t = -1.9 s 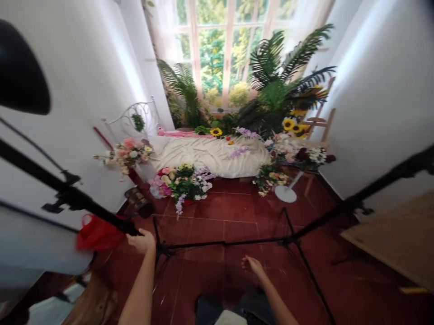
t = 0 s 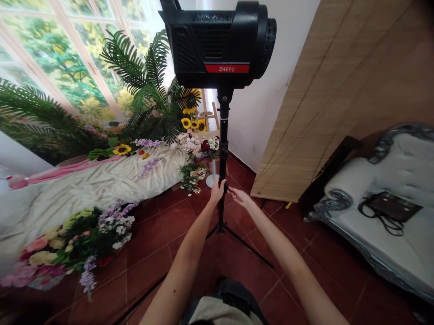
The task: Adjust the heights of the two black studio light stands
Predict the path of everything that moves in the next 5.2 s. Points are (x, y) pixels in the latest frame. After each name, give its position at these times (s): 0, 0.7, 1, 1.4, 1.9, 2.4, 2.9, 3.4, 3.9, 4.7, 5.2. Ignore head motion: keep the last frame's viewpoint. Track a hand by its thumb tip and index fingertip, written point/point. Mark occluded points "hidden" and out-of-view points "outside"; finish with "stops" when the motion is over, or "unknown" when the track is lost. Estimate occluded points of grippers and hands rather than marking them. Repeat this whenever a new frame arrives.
black light stand with ZHEYU LED head: (223, 150) (223, 151) (224, 152) (224, 149) (223, 142) (223, 162) (222, 169) (221, 171) stops
right hand: (228, 187)/(231, 188) (229, 187)/(233, 189) (231, 190)/(234, 189) (217, 156)/(223, 147) (217, 150)/(222, 143) (218, 169)/(223, 160) (219, 175)/(223, 166) (224, 186)/(227, 175) (229, 195)/(232, 186) (234, 189)/(232, 189) (231, 186)/(232, 187)

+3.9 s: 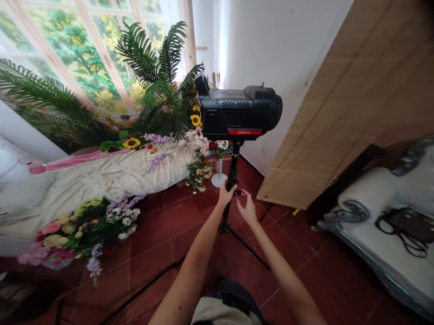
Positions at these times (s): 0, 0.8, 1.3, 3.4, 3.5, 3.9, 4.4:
black light stand with ZHEYU LED head: (233, 175) (232, 176) (233, 176) (182, 288) stops
right hand: (238, 199)/(242, 190) (244, 193)/(242, 193) (240, 189)/(241, 191) outside outside outside unknown

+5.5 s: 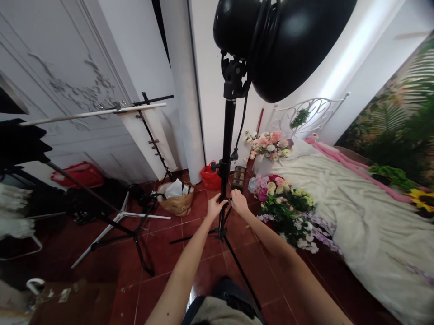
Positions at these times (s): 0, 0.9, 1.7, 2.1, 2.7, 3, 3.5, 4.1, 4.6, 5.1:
black light stand with dome reflector lamp: (224, 167) (224, 167) (224, 168) (224, 168) (225, 155) (225, 151) (224, 164) (222, 185) (222, 190) (221, 190)

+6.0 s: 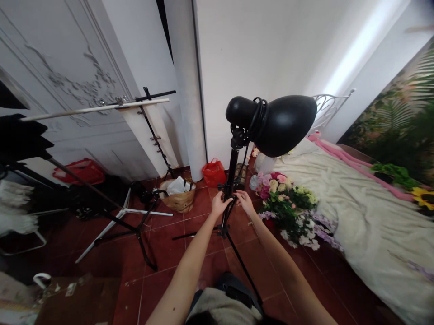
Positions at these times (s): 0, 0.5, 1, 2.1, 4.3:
black light stand with dome reflector lamp: (229, 188) (229, 189) (228, 189) (228, 188) (268, 305)

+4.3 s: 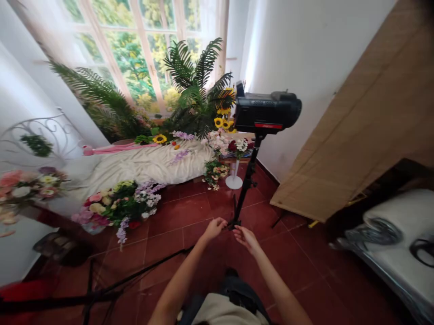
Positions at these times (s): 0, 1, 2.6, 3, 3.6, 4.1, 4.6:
black light stand with ZHEYU LED head: (250, 169) (251, 166) (251, 164) (253, 155) (257, 139) (253, 153) (254, 154)
right hand: (238, 227)/(235, 227) (257, 180)/(258, 181) (249, 172)/(250, 168) (250, 163)/(251, 161) (254, 146)/(254, 143) (251, 158)/(251, 157) (251, 158)/(252, 156)

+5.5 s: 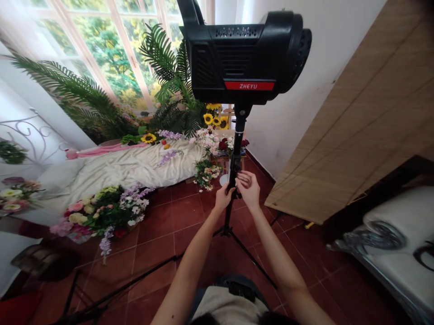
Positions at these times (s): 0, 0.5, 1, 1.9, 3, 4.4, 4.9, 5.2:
left hand: (234, 188)/(233, 181) (234, 188)/(233, 182) (234, 188)/(233, 182) (234, 188)/(232, 181) (234, 188)/(233, 182) outside outside outside
right hand: (237, 179)/(242, 171) (241, 196)/(240, 192) (239, 199)/(239, 193) (231, 196)/(236, 200) (240, 191)/(239, 200) (214, 230)/(215, 244) outside outside

